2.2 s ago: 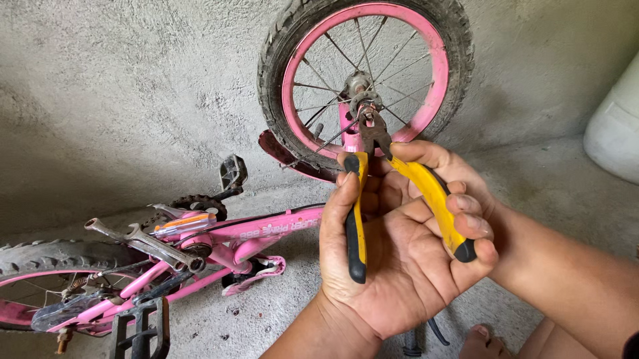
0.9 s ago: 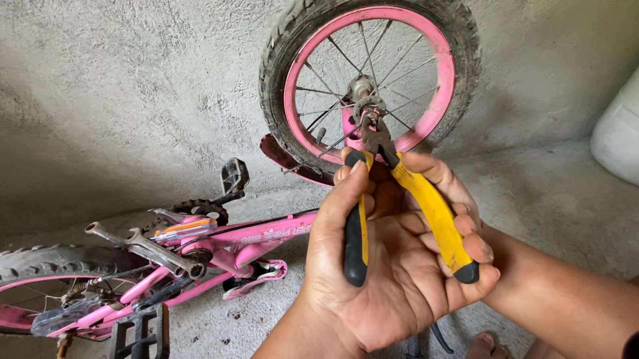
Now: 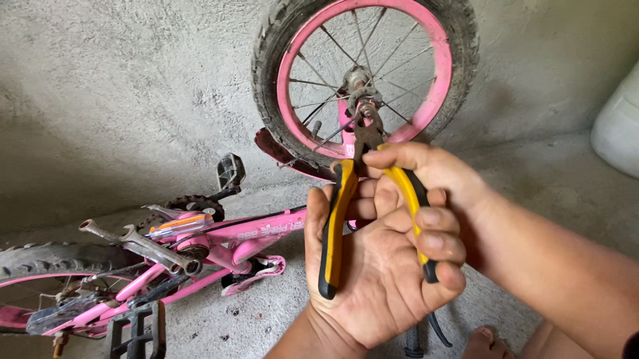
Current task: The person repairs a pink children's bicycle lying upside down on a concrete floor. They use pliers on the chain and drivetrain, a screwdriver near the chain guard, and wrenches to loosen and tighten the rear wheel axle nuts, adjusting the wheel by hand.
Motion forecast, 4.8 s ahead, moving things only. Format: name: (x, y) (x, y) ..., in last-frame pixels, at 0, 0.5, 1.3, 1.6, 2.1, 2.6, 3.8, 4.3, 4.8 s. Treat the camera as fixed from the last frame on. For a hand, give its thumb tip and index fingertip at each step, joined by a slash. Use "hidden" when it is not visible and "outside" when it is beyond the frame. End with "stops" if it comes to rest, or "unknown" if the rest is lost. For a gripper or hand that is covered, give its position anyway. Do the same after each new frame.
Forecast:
yellow and black pliers: (371, 184) (363, 195) (353, 177) (361, 174) (370, 152) (391, 158) (411, 158) (380, 165) (376, 164)
left hand: (308, 186)/(437, 194) (399, 212)/(396, 222) (306, 199)/(288, 200) (318, 189)/(302, 189) (339, 187)/(325, 183) (379, 169)/(378, 177) (399, 200)/(404, 221) (360, 187)/(356, 189) (349, 184)/(342, 184)
right hand: (383, 148)/(376, 177) (372, 139)/(355, 160) (367, 183)/(363, 188) (363, 178)/(368, 183) (369, 150)/(377, 148) (388, 159)/(389, 155) (391, 131)/(366, 142) (390, 138)/(366, 167) (372, 160)/(380, 162)

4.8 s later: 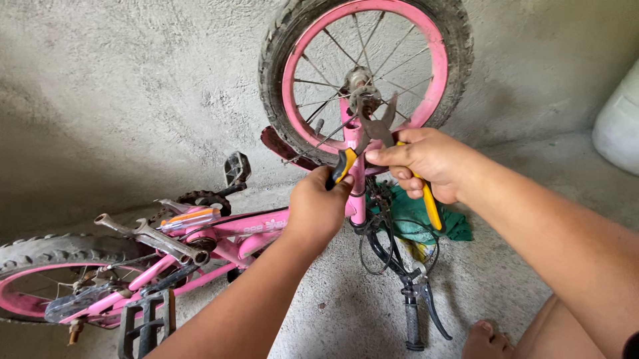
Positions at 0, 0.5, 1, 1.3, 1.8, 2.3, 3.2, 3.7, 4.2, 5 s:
yellow and black pliers: (376, 160) (384, 150) (396, 143) (400, 142) (394, 148) (384, 152) (381, 151) (387, 149) (402, 142) (423, 121)
left hand: (350, 180)/(344, 180) (366, 174)/(361, 177) (389, 170)/(385, 172) (398, 169)/(397, 179) (389, 171)/(383, 176) (372, 176)/(359, 175) (372, 178)/(359, 179) (380, 170)/(366, 179) (359, 105)/(361, 91) (362, 108)/(356, 104)
right hand: (373, 156)/(380, 158) (372, 146)/(389, 143) (386, 147)/(394, 142) (393, 145)/(407, 131) (406, 177)/(416, 170) (414, 198)/(416, 178) (363, 198)/(416, 135) (372, 188)/(420, 130) (393, 194)/(429, 110) (437, 161)/(445, 122)

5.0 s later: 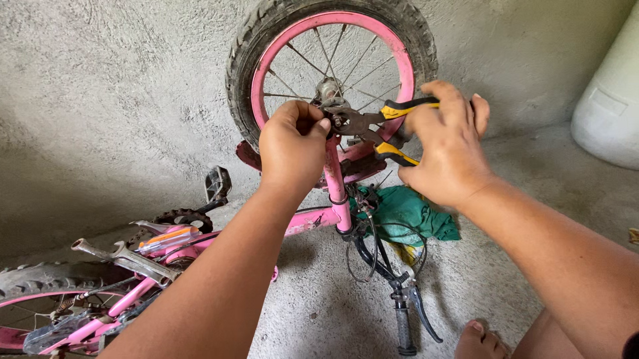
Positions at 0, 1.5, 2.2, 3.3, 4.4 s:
yellow and black pliers: (387, 130) (389, 127) (390, 125) (411, 119) (411, 121)
left hand: (326, 121)/(319, 118) (327, 126)/(325, 113) (334, 128)/(320, 110) (393, 138)/(399, 102) (386, 134)/(396, 94)
right hand: (405, 168)/(408, 130) (407, 166)/(396, 130) (414, 161)/(403, 135) (421, 150)/(418, 113) (470, 80)/(472, 106)

